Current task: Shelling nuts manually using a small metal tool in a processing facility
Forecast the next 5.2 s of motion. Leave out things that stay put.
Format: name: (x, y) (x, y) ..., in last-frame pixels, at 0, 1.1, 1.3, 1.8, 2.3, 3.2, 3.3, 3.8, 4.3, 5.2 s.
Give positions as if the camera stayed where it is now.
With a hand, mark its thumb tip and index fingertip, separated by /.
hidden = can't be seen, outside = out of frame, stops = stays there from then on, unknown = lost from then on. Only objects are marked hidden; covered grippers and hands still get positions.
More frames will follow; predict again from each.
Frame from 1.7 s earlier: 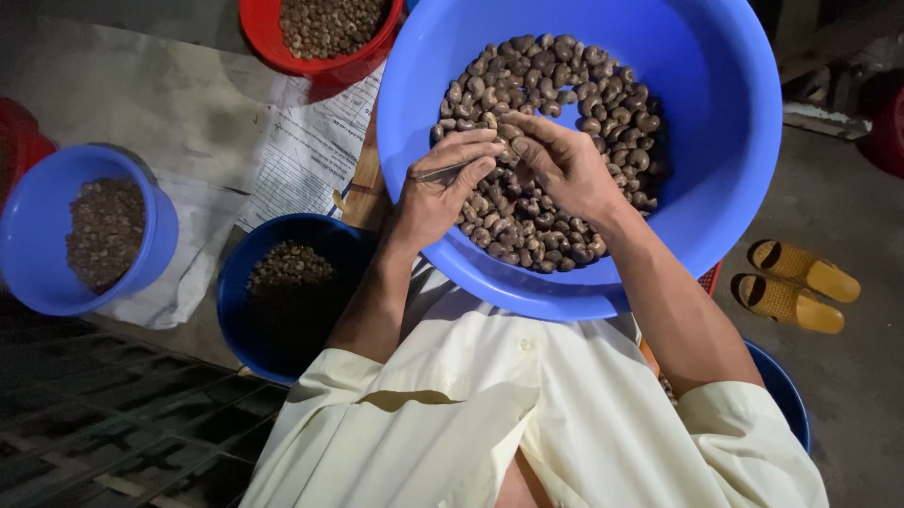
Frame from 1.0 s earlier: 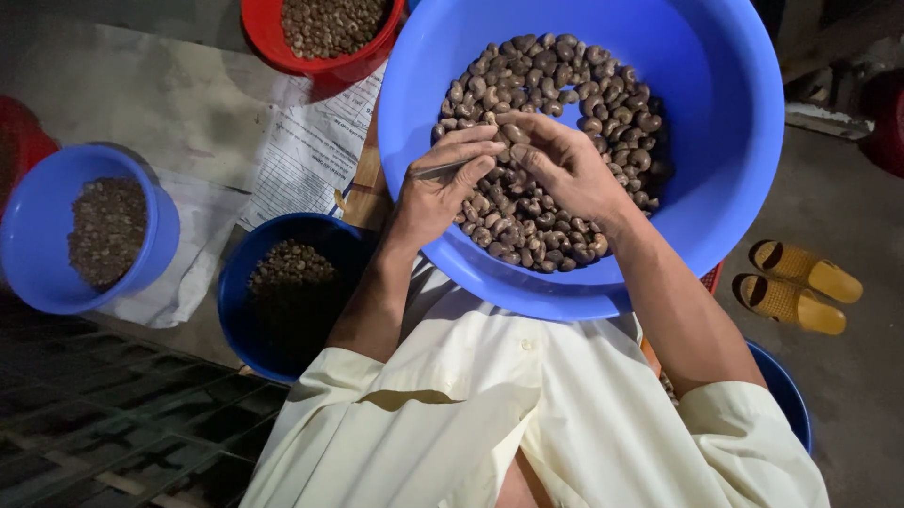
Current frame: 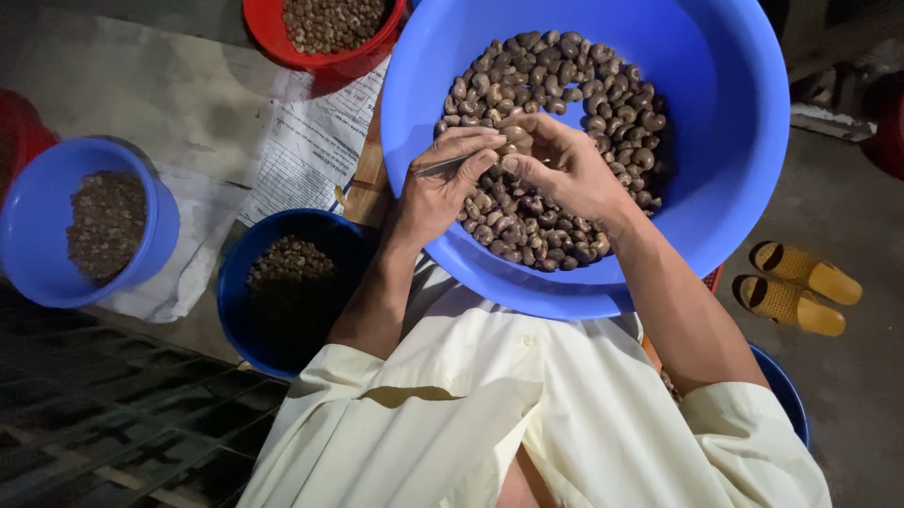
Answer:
brown cashew nut: (514, 135) (515, 138) (515, 140) (515, 143) (516, 142) (767, 203) (830, 244) hidden hidden hidden
right hand: (508, 161)/(504, 125) (501, 171)/(518, 150) (503, 170)/(521, 148) (509, 160)/(517, 137) (516, 152)/(519, 137) (754, 195)/(751, 171) (807, 237)/(813, 220) (704, 372)/(696, 376) (722, 164)/(720, 142) (503, 161)/(498, 146)

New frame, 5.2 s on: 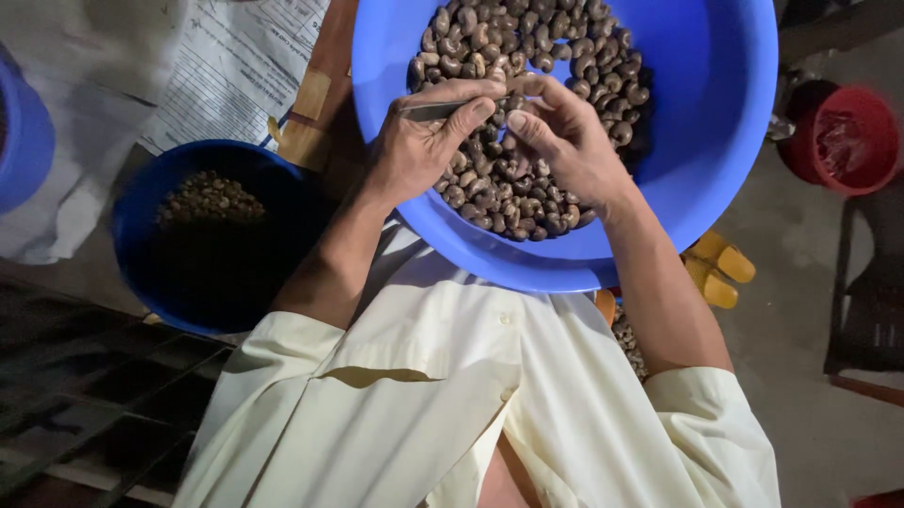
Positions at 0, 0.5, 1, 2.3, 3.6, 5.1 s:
small flat metal knife: (431, 110) (436, 117) (437, 120) (437, 119) (429, 109) (454, 110)
left hand: (488, 105)/(502, 88) (494, 116)/(509, 97) (496, 123)/(512, 106) (502, 117)/(517, 100) (483, 97)/(507, 89) (503, 118)/(518, 113)
right hand: (510, 117)/(503, 98) (516, 118)/(500, 84) (510, 125)/(514, 100) (530, 113)/(536, 102) (512, 125)/(518, 117) (780, 265)/(784, 255)

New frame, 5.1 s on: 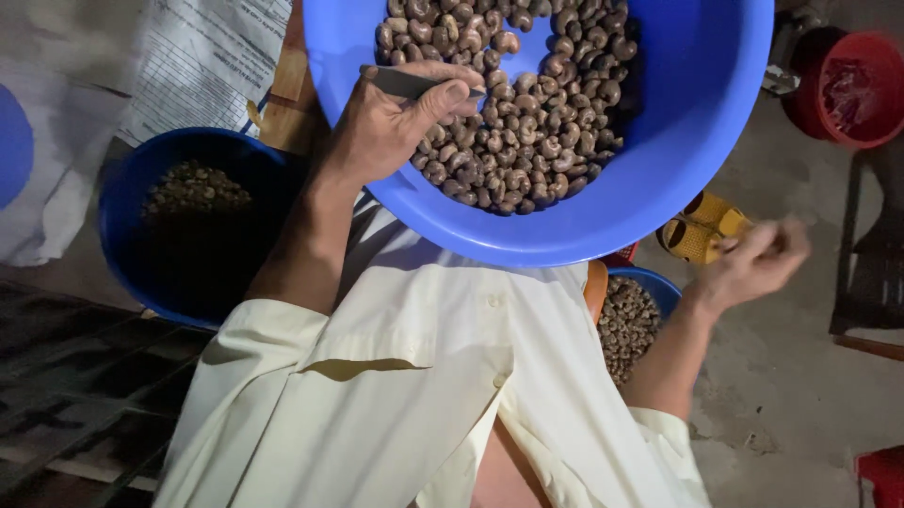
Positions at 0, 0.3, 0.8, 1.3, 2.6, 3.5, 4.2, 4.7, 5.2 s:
small flat metal knife: (408, 83) (403, 87) (401, 88) (397, 89) (395, 94) (371, 85) (389, 96) (392, 95) (398, 92)
left hand: (461, 88)/(480, 81) (461, 87)/(477, 82) (460, 84)/(475, 76) (459, 78)/(470, 72) (453, 77)/(473, 65) (434, 66)/(456, 44) (446, 78)/(468, 62) (459, 85)/(472, 73) (458, 80)/(476, 67)
right hand: (775, 229)/(780, 218) (519, 165)/(526, 129) (458, 157)/(460, 131) (476, 81)/(460, 69) (475, 86)/(475, 69) (489, 65)/(483, 49) (464, 93)/(472, 56) (469, 103)/(477, 60) (470, 114)/(492, 84)

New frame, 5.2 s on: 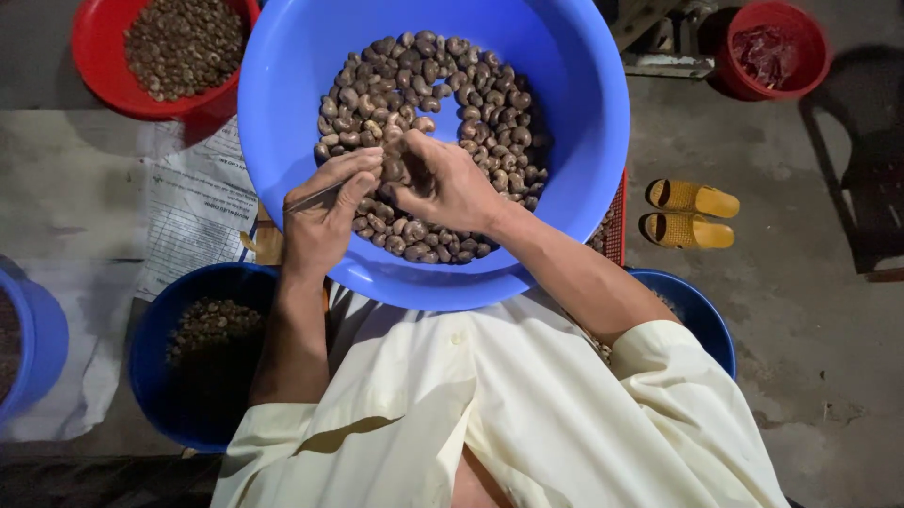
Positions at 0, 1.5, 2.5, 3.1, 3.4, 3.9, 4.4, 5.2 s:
small flat metal knife: (319, 195) (313, 190) (299, 193) (284, 200) stops
left hand: (363, 171)/(375, 157) (343, 176)/(352, 158) (332, 170)/(341, 153) (326, 178)/(338, 161) (324, 174)/(336, 157) (329, 166)/(345, 158) (323, 164)/(336, 151) (331, 166)/(342, 157)
right hand: (393, 190)/(401, 163) (457, 199)/(431, 176) (345, 170)/(343, 144) (348, 181)/(343, 152) (347, 187)/(350, 159) (350, 178)/(359, 156) (355, 170)/(355, 149) (356, 169)/(351, 146)

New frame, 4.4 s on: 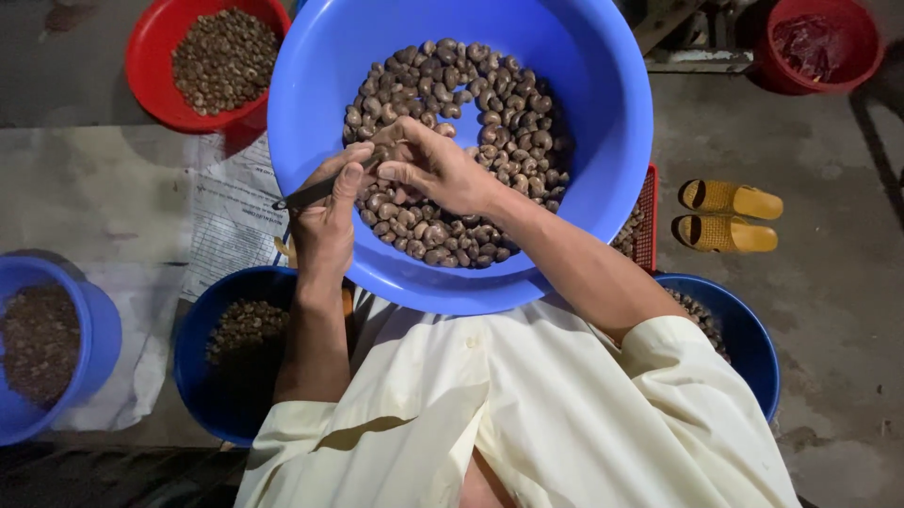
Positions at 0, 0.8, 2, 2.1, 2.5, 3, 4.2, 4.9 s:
left hand: (349, 165)/(362, 153) (357, 167)/(367, 157) (344, 167)/(361, 153) (347, 165)/(363, 151) (341, 169)/(363, 154) (352, 177)/(366, 165) (366, 166)/(381, 155) (330, 166)/(354, 152)
right hand: (380, 170)/(380, 150) (381, 170)/(377, 147) (381, 161)/(373, 138) (382, 160)/(372, 138) (451, 146)/(455, 126) (647, 281)/(635, 297) (343, 423)/(266, 428) (425, 189)/(388, 184)

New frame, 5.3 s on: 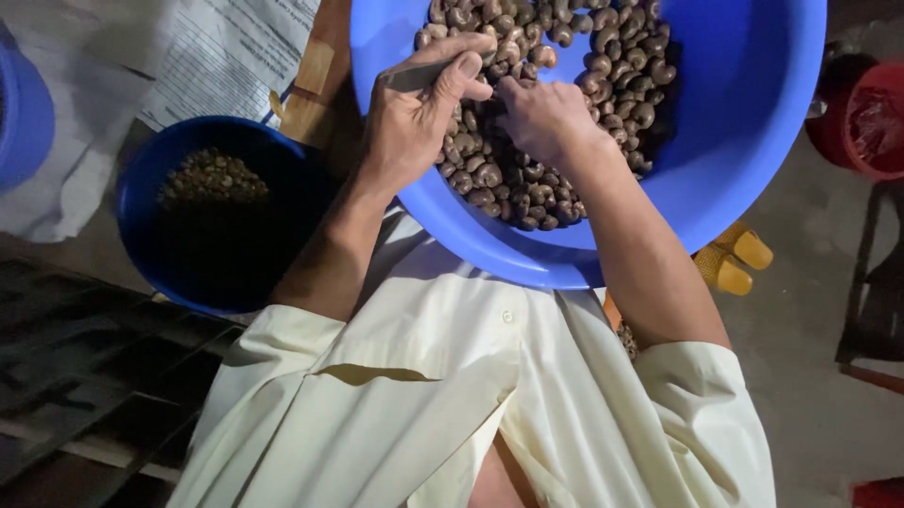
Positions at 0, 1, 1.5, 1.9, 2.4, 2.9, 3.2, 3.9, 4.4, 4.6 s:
small flat metal knife: (417, 78) (415, 80) (422, 80) (416, 83) (421, 83) (431, 86) (435, 86) stops
brown cashew nut: hidden (510, 55) (513, 57) (508, 66) (519, 60) (614, 55) hidden hidden hidden hidden
left hand: (472, 61)/(489, 40) (478, 58)/(497, 40) (475, 59)/(500, 39) (481, 66)/(502, 50) (487, 67)/(508, 48) (490, 76)/(508, 61) (491, 79)/(507, 67) (494, 81)/(511, 70) (497, 79)/(516, 72) (500, 81)/(518, 77)
right hand: (498, 115)/(508, 93) (512, 68)/(508, 46) (516, 72)/(509, 51) (520, 64)/(510, 47) (527, 69)/(524, 37) (614, 67)/(638, 43) (796, 217)/(796, 221) (807, 253)/(808, 253) (486, 181)/(491, 152) (477, 157)/(476, 150)

